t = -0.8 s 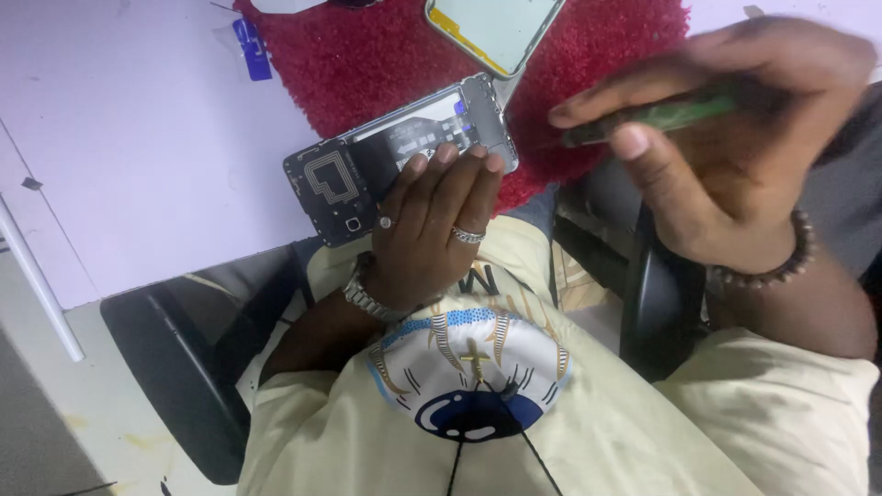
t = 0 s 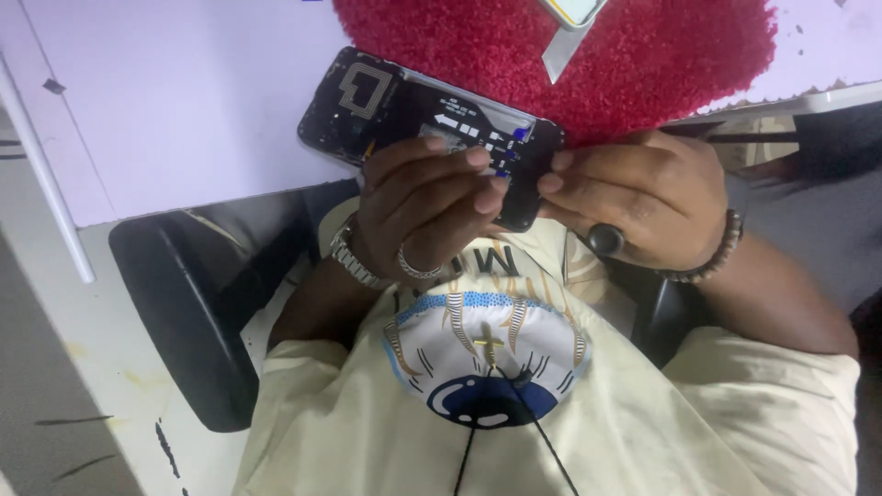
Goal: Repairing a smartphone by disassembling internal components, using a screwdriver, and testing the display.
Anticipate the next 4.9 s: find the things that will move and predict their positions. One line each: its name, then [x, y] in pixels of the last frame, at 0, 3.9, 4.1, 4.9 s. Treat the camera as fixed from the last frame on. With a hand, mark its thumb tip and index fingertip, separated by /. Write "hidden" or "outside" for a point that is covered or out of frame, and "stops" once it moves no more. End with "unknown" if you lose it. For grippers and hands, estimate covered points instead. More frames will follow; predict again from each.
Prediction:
opened smartphone: [430, 136] [459, 114] stops
green-handled screwdriver: [601, 231] outside outside outside
left hand: [488, 199]/[487, 203] [477, 232]/[456, 83] stops
right hand: [545, 206]/[552, 185] outside outside outside

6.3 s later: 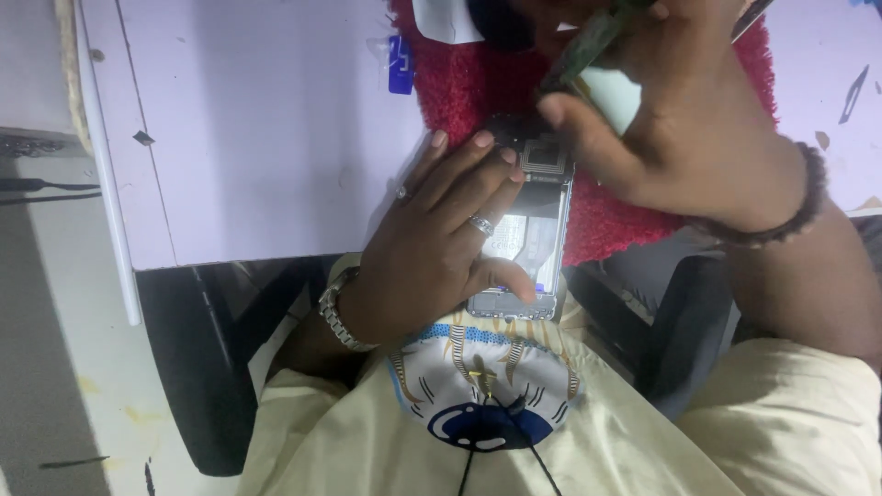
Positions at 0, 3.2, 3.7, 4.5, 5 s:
green-handled screwdriver: [584, 50] hidden hidden [662, 79] [639, 99]
left hand: [539, 308]/[519, 175] [520, 336]/[535, 294] [520, 333]/[538, 293] [531, 295]/[535, 284] [529, 279]/[535, 286]

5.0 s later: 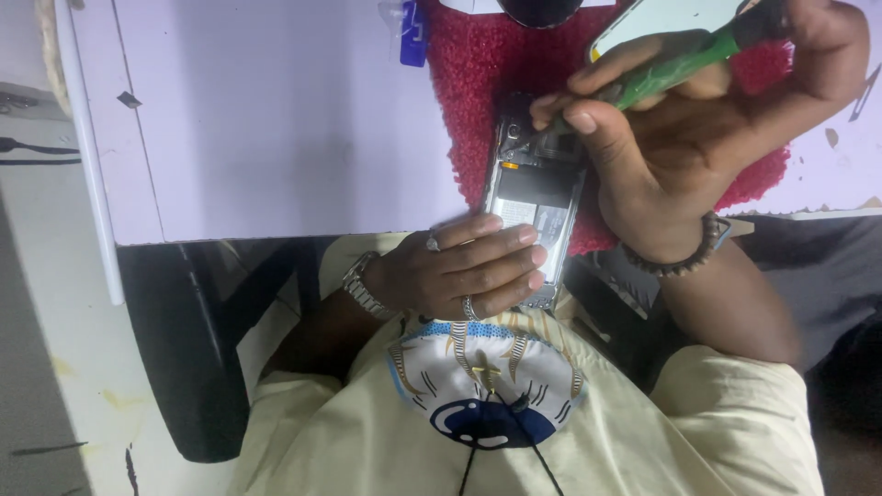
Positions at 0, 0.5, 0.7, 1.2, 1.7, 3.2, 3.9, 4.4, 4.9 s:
green-handled screwdriver: [664, 74] [656, 78] [652, 81] [643, 109] [579, 113] [593, 99] [576, 120] [598, 98] [592, 120]
right hand: [573, 82]/[785, 13] [568, 92]/[775, 21] [567, 93]/[762, 22] [558, 118]/[671, 82] [547, 150]/[553, 69] [532, 151]/[578, 64] [509, 168]/[590, 65] [529, 145]/[532, 89] [509, 169]/[607, 78]

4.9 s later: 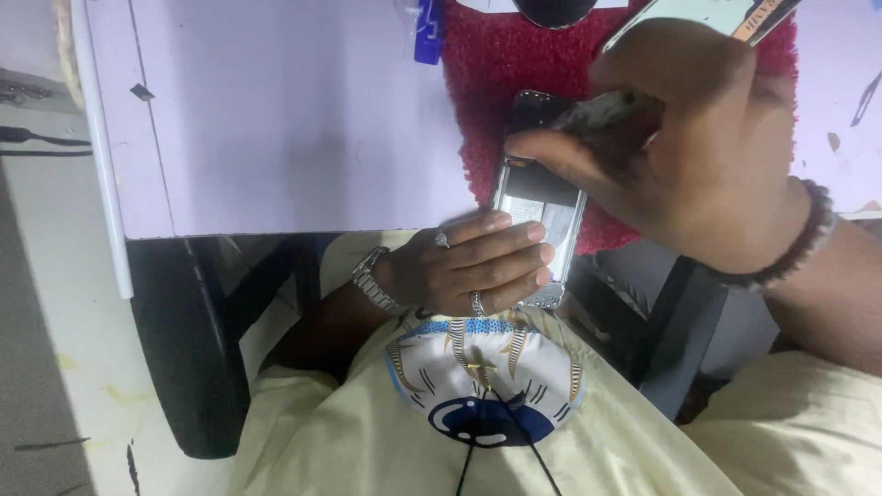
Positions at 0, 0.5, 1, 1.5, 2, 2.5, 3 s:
green-handled screwdriver: [599, 113] [643, 28] [649, 55] [643, 92] [641, 57] [645, 87] [649, 122]
left hand: [538, 269]/[546, 274] [524, 273]/[526, 276] [523, 275]/[524, 273] [518, 280]/[523, 276] [518, 290]/[521, 280] stops
right hand: [516, 161]/[615, 71] [631, 5]/outside [564, 91]/outside [564, 97]/outside [588, 89]/outside [565, 119]/[621, 35] [571, 136]/[563, 121]

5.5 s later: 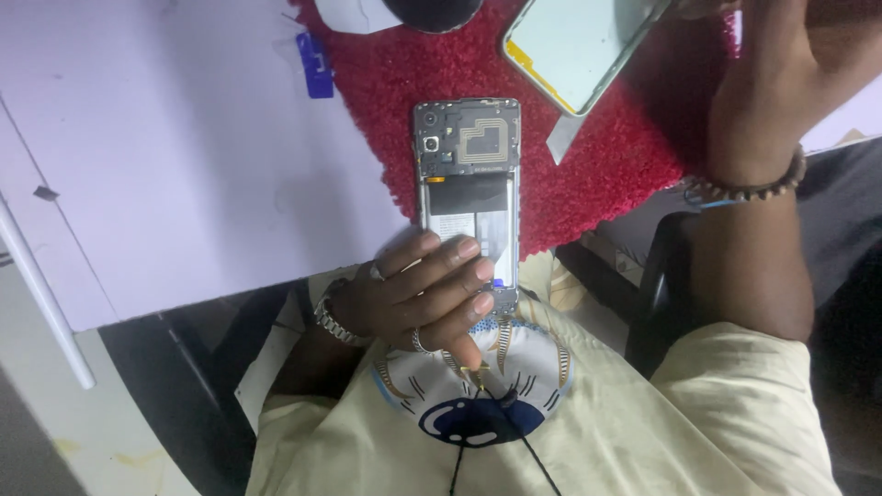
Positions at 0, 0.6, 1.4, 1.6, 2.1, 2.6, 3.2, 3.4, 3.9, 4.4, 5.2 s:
green-handled screwdriver: hidden [613, 157] [610, 174] [621, 173] [556, 31] [526, 47] [525, 83] [545, 64] [497, 89] [516, 64] [511, 76]
left hand: [479, 375]/[482, 300] [479, 226]/[440, 187] [467, 207]/[453, 204] [479, 224]/[452, 199] [503, 265]/[441, 179] [501, 267]/[441, 176] [465, 335]/[459, 288] [475, 328]/[458, 284] [477, 335]/[458, 284] stops

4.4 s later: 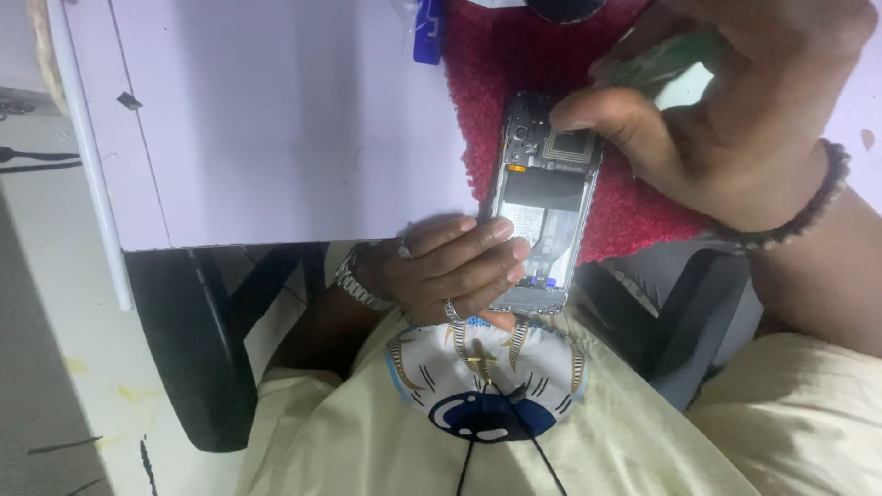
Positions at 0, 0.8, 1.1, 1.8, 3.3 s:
green-handled screwdriver: [657, 63] [656, 73] [660, 72] [641, 82] [584, 234]
right hand: [563, 107]/[612, 39] [566, 123]/[624, 21] [551, 122]/[613, 24] [553, 123]/[607, 42] [572, 256]/[547, 164]

